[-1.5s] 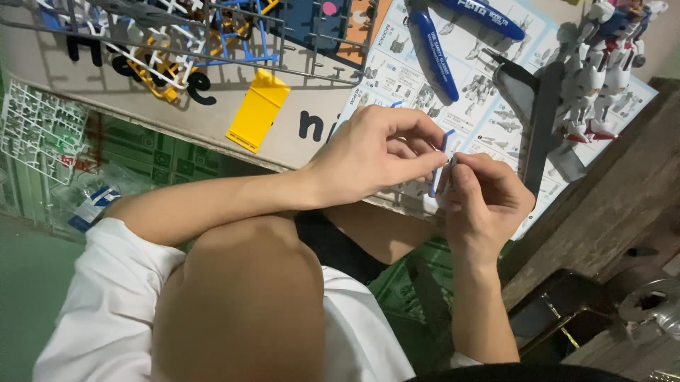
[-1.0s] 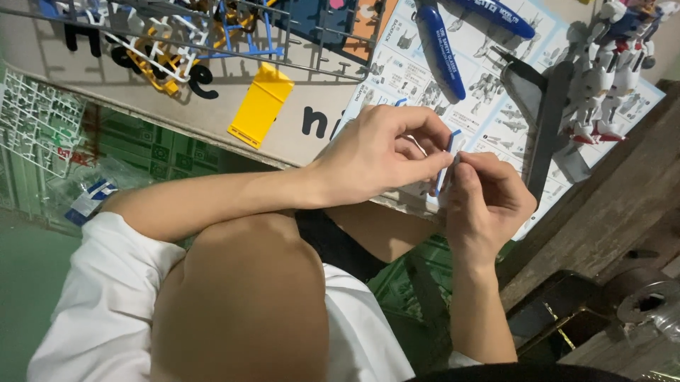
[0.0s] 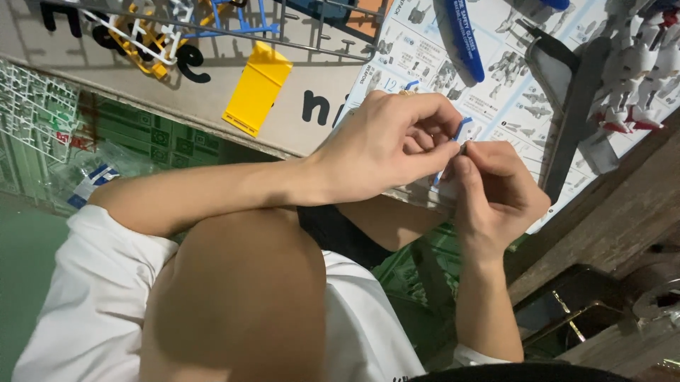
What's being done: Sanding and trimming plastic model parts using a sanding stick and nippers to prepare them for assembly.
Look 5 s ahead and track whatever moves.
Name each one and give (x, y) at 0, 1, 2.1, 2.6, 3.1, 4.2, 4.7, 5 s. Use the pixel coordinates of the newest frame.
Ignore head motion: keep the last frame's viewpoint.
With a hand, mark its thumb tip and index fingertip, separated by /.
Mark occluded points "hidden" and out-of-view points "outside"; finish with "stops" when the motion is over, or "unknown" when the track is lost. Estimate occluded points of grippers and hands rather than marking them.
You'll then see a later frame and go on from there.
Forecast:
right hand: (459, 159)/(468, 152) (467, 162)/(475, 151) (471, 161)/(477, 153) (458, 160)/(467, 157) (462, 159)/(472, 148) (478, 162)/(481, 149) stops

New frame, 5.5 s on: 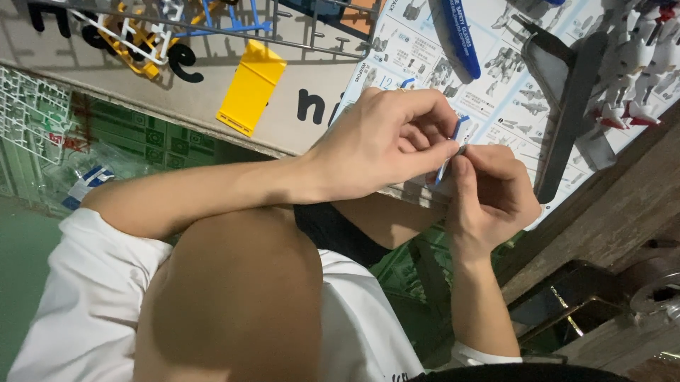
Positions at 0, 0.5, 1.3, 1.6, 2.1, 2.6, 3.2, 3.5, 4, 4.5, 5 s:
blue and white model part: (449, 150) (451, 151) (448, 153) (452, 151) (450, 150) (452, 151) (445, 151) (446, 149) (471, 153) (467, 148) (456, 144)
left hand: (447, 154)/(447, 144) (446, 152)/(453, 141) (447, 151)/(451, 141) (448, 149)/(452, 141) (448, 150)/(449, 141) (450, 153)/(451, 145) (445, 149)/(448, 142) (446, 145)/(450, 141) (462, 155)/(462, 149) (464, 145)/(467, 153) (461, 136)/(457, 151)
right hand: (459, 161)/(470, 156) (465, 161)/(475, 150) (457, 161)/(466, 157) (459, 161)/(470, 156) (457, 162)/(468, 157) (460, 161)/(468, 155) (453, 159)/(460, 156) (455, 153)/(462, 154) (475, 153)/(482, 145) (462, 152)/(473, 148) (456, 150)/(463, 151)

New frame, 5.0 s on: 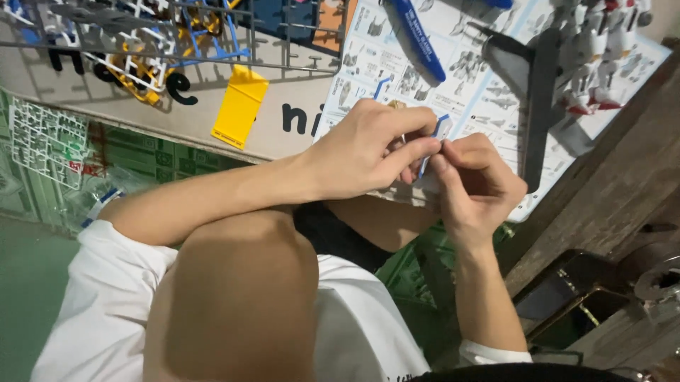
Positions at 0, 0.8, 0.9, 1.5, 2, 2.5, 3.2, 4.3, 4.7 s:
blue and white model part: (431, 147) (433, 147) (432, 147) (431, 143) (441, 140) (448, 150) (446, 152) (437, 163) (432, 173)
left hand: (429, 139)/(428, 153) (429, 139)/(430, 155) (428, 138)/(432, 153) (429, 134)/(432, 148) (432, 144)/(444, 143) (437, 147)/(445, 160) (435, 151)/(440, 165) (437, 181)/(441, 149) (429, 181)/(424, 146)
right hand: (435, 153)/(442, 154) (438, 153)/(446, 152) (436, 153)/(445, 152) (431, 151)/(442, 155) (440, 151)/(457, 134) (460, 156)/(468, 143) (445, 161)/(458, 149) (461, 155)/(447, 169) (439, 171)/(428, 196)

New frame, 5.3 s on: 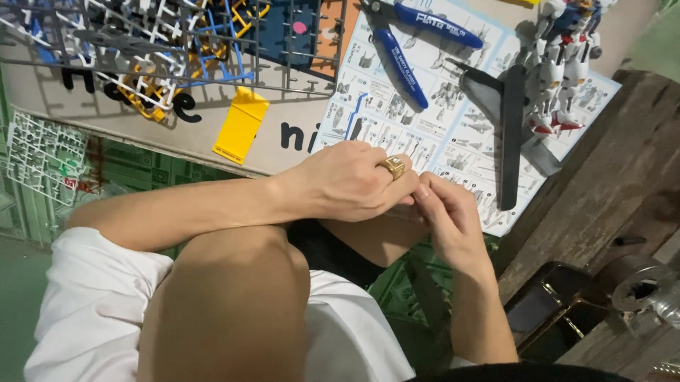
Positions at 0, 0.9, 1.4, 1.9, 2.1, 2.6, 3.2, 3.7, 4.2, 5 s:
blue and white model part: hidden hidden (414, 167) hidden hidden hidden hidden hidden hidden (462, 189)
left hand: (412, 196)/(398, 170) (419, 193)/(400, 174) (415, 170)/(401, 161) (408, 164)/(402, 157) (412, 160)/(400, 159) (402, 162)/(400, 157) (403, 166)/(408, 156) (395, 162)/(399, 151) (403, 162)/(402, 152) (448, 202)/(469, 195)
right hand: (421, 185)/(419, 217) (423, 177)/(416, 215) (429, 164)/(425, 155) (418, 166)/(411, 163) (418, 164)/(411, 161) (416, 168)/(413, 158) (415, 164)/(417, 157) (412, 166)/(412, 156) (412, 154)/(414, 156) (470, 180)/(478, 172)

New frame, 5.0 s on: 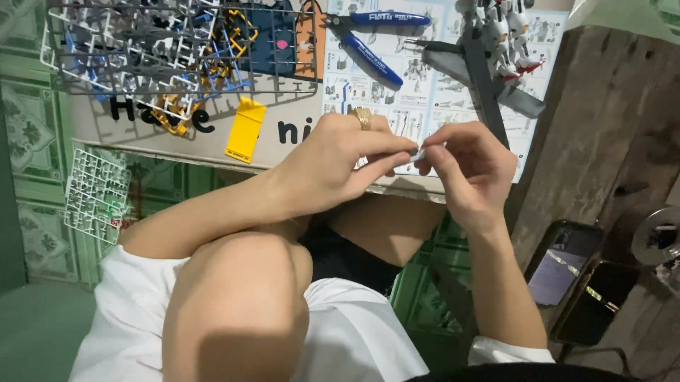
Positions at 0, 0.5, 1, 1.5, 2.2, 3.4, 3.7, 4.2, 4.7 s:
blue and white model part: (416, 155) (425, 155) (433, 169) (422, 169) (420, 170) (440, 168) (430, 183) (443, 181) (442, 187)
small dark grey piece: (411, 152) (419, 164) (426, 175) (426, 199) (424, 193) hidden hidden hidden hidden
left hand: (398, 163)/(415, 153) (408, 166)/(417, 153) (406, 180)/(414, 171) (406, 185)/(421, 165) (403, 181)/(424, 172) (424, 185)/(423, 153) (409, 188)/(409, 180) (403, 152)/(409, 178) (407, 160)/(417, 180)
right hand: (430, 152)/(434, 141) (433, 163)/(427, 154) (443, 176)/(436, 175) (436, 183)/(424, 177) (431, 177)/(416, 174) (446, 184)/(438, 184) (442, 185)/(433, 187) (464, 166)/(449, 181) (457, 178)/(444, 190)

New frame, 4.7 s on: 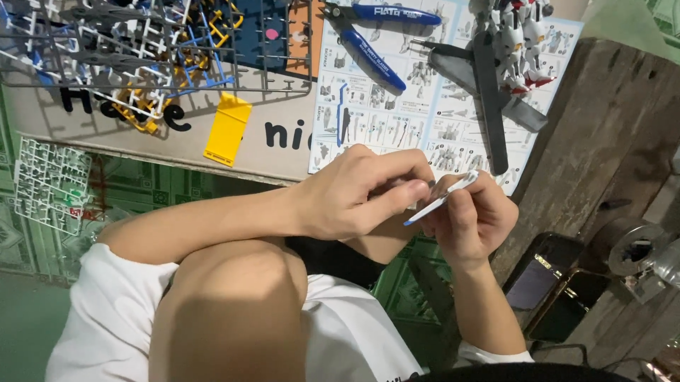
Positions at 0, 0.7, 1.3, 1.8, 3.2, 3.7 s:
blue and white model part: (441, 199) (442, 207) (445, 211) (407, 203) (336, 164) (320, 166)
small dark grey piece: hidden (398, 183) (392, 171) hidden hidden hidden
blue-handled nippers: (376, 36) (376, 36) (376, 36) (376, 36) (376, 36) (434, 56)
left hand: (419, 182)/(425, 201) (401, 198)/(407, 194) (398, 186)/(401, 187) (395, 195)/(398, 177) (314, 163)/(309, 158) (296, 169)/(294, 166)
right hand: (458, 193)/(442, 202) (467, 201)/(448, 204) (464, 193)/(441, 207) (408, 175)/(403, 197) (363, 89)/(378, 4) (437, 99)/(428, 20)

